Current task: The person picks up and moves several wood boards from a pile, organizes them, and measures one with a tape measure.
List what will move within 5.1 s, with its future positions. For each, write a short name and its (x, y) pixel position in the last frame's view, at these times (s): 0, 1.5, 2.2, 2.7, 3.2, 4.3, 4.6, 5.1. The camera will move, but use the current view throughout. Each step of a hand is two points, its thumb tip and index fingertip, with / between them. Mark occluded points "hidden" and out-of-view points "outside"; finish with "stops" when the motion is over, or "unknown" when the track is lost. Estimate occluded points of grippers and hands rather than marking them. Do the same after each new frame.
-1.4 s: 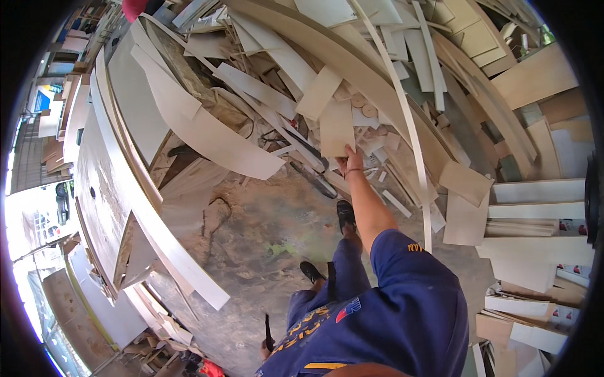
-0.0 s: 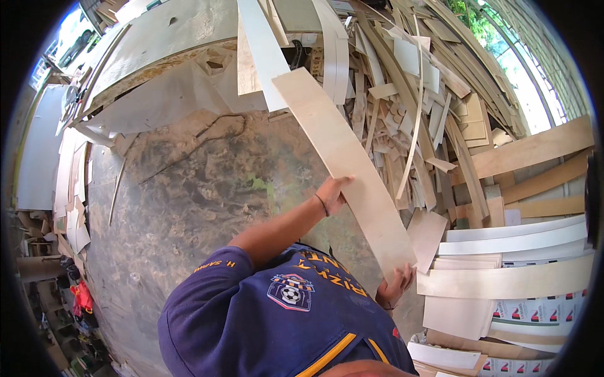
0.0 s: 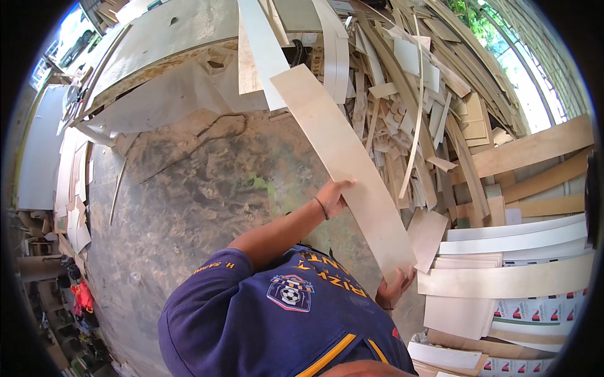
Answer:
long pale plywood board: (349, 168) (131, 157) (112, 139) (123, 78) (114, 46) (121, 72) (128, 69) (126, 71)
left hand: (354, 182)/(358, 177) (120, 198)/(123, 193) (104, 155)/(107, 151) (115, 93)/(120, 89) (113, 77)/(119, 77) (97, 93)/(101, 94) (97, 97)/(101, 98) (105, 91)/(108, 95)
right hand: (391, 277)/(400, 269) (147, 134)/(154, 122) (173, 96)/(174, 96) (146, 58)/(149, 58) (98, 41)/(101, 39) (106, 89)/(104, 83) stops

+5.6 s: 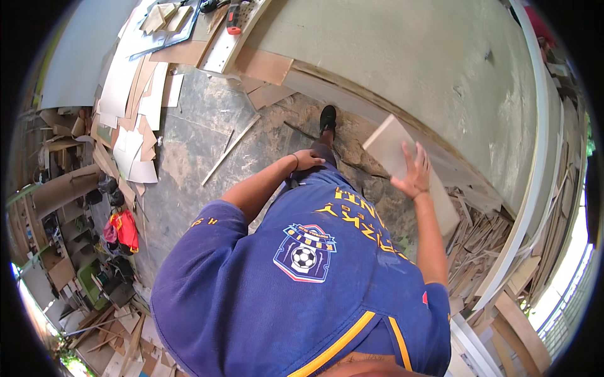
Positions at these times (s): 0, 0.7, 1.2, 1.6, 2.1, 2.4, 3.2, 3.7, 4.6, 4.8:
long pale plywood board: (413, 174) (385, 270) (432, 314) (433, 345) (454, 346) (471, 338) (495, 325) (505, 326) (512, 290) (510, 286)
left hand: (323, 163)/(318, 160) (322, 200)/(308, 200) (428, 282)/(414, 273) (421, 325)/(415, 318) (441, 326)/(441, 323) (457, 324)/(455, 321) (484, 311)/(490, 303) (485, 292)/(485, 282) (447, 282)/(441, 282) (441, 280)/(435, 281)
right hand: (397, 177)/(406, 143) (359, 261)/(388, 261) (392, 297)/(418, 300) (402, 316)/(418, 325) (430, 326)/(440, 328) (449, 327)/(454, 325) (478, 317)/(483, 312) (492, 320)/(493, 315) (487, 297)/(486, 292) (483, 295)/(482, 292)

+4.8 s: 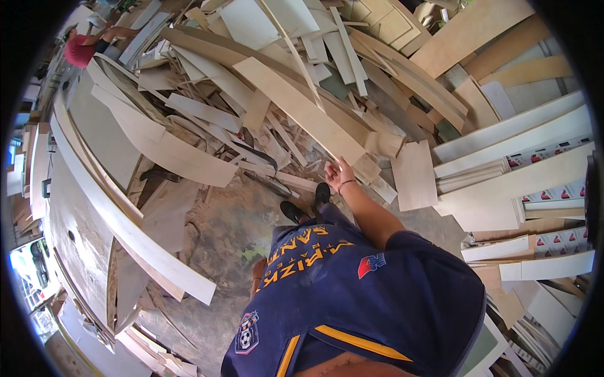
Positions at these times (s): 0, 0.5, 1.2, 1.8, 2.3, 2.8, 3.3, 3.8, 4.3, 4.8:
long pale plywood board: (302, 108) (300, 106) (302, 86) (297, 65) (291, 63) (309, 64) stops
plywood board with one white face: (219, 80) (219, 80) (219, 80) (219, 80) (219, 80) (219, 80) (217, 70) (219, 69) (243, 72) (253, 56)
small plywood rectangle: (256, 110) (256, 110) (256, 110) (256, 110) (256, 110) (256, 110) (243, 106) (217, 94) stops
left hand: (266, 255)/(267, 260) (243, 255)/(246, 261) (262, 243)/(264, 245) (271, 252)/(274, 250) (279, 261)/(286, 260) (305, 282)/(304, 278) (328, 282)/(332, 284) (336, 282)/(336, 283) (333, 283)/(335, 284) (323, 278)/(326, 279)
right hand: (345, 157)/(337, 161) (349, 162)/(348, 166) (356, 126)/(350, 134) (351, 92)/(347, 100) (338, 93)/(334, 99) (251, 111)/(254, 103) (252, 112)/(251, 89) (254, 104)/(252, 84) (276, 92)/(278, 85) (294, 66)/(299, 68)

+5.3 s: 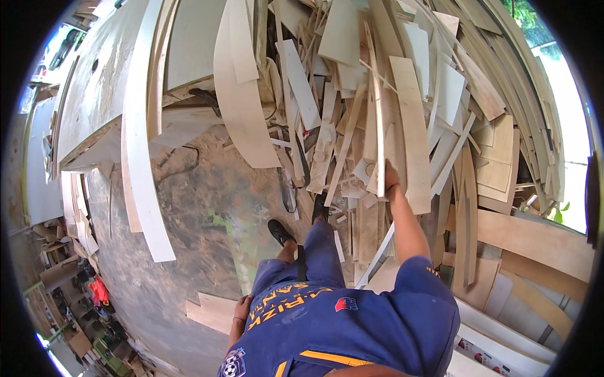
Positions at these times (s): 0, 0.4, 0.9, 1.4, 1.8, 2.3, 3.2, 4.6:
long pale plywood board: (413, 132) (413, 132) (413, 132) (413, 132) (413, 132) (413, 132) (405, 135) (409, 156)
plywood board with one white face: (377, 108) (379, 160) (352, 163) (387, 188) (407, 166) (420, 151) (397, 145) (389, 154)
long white board: hidden hidden hidden hidden hidden (451, 157) (451, 157) (422, 188)
long brown ribbed panel: (374, 123) (374, 123) (374, 123) (374, 123) (374, 123) (374, 123) (389, 238) (410, 227)
left hand: (249, 296)/(250, 296) (242, 275)/(243, 274) (235, 261)/(239, 263) (244, 252)/(244, 254) (264, 244)/(260, 245) (273, 257)/(265, 256) (317, 256)/(306, 256) (311, 255)/(300, 256)
right hand: (387, 159)/(376, 168) (376, 204)/(360, 210) (355, 214)/(349, 217) (374, 226)/(372, 235) (402, 203)/(400, 208) (409, 198)/(414, 195) (393, 183)/(408, 174) (403, 219)/(401, 216)

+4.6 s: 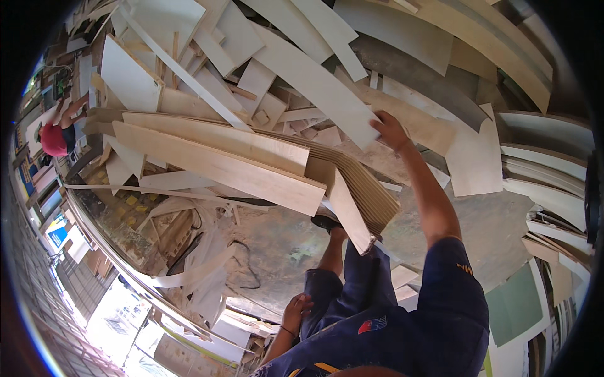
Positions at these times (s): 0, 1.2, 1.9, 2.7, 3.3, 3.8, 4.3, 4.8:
short wide white panel: (293, 24) (303, 9) (303, 10) (377, 62) (375, 67) stops
long white board: (316, 85) (305, 76) stops
long thin white strip: (370, 242) (370, 242) (370, 242) (370, 242) (370, 242) (368, 259) (374, 322) (403, 250)
left hand: (302, 297)/(305, 295) (301, 292)/(302, 290) (300, 296)/(303, 294) (295, 297)/(297, 293) (307, 291)/(310, 284) (318, 287)/(319, 281) (351, 300)/(346, 291) (393, 307)/(382, 302)
right hand: (371, 122)/(369, 118) (336, 73)/(346, 51) (332, 45)/(337, 35) (391, 111)/(393, 107) (370, 187)/(374, 179) (383, 247)/(384, 242) (397, 269)/(402, 260) (464, 216)/(470, 208)

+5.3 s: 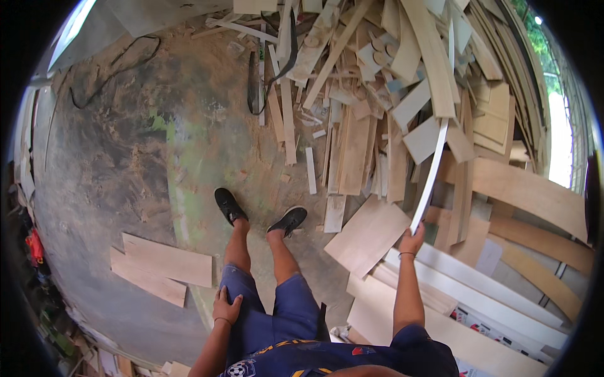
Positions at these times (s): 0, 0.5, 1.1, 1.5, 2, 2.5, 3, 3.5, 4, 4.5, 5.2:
long thin white strip: (440, 141) (416, 138) (380, 114) stops
dusty white-faced board: (313, 45) (313, 45) (313, 45) (311, 45) (312, 43) (312, 50) (298, 45) stops
right hand: (408, 228)/(420, 222) (376, 217)/(394, 206) (302, 92)/(302, 95) (313, 67)/(311, 70) (331, 64)/(328, 66) (330, 75)/(329, 77) (358, 76)/(360, 61) (367, 64)/(366, 50) (400, 39)/(396, 22) (370, 50)/(373, 33) (390, 80)/(396, 72)

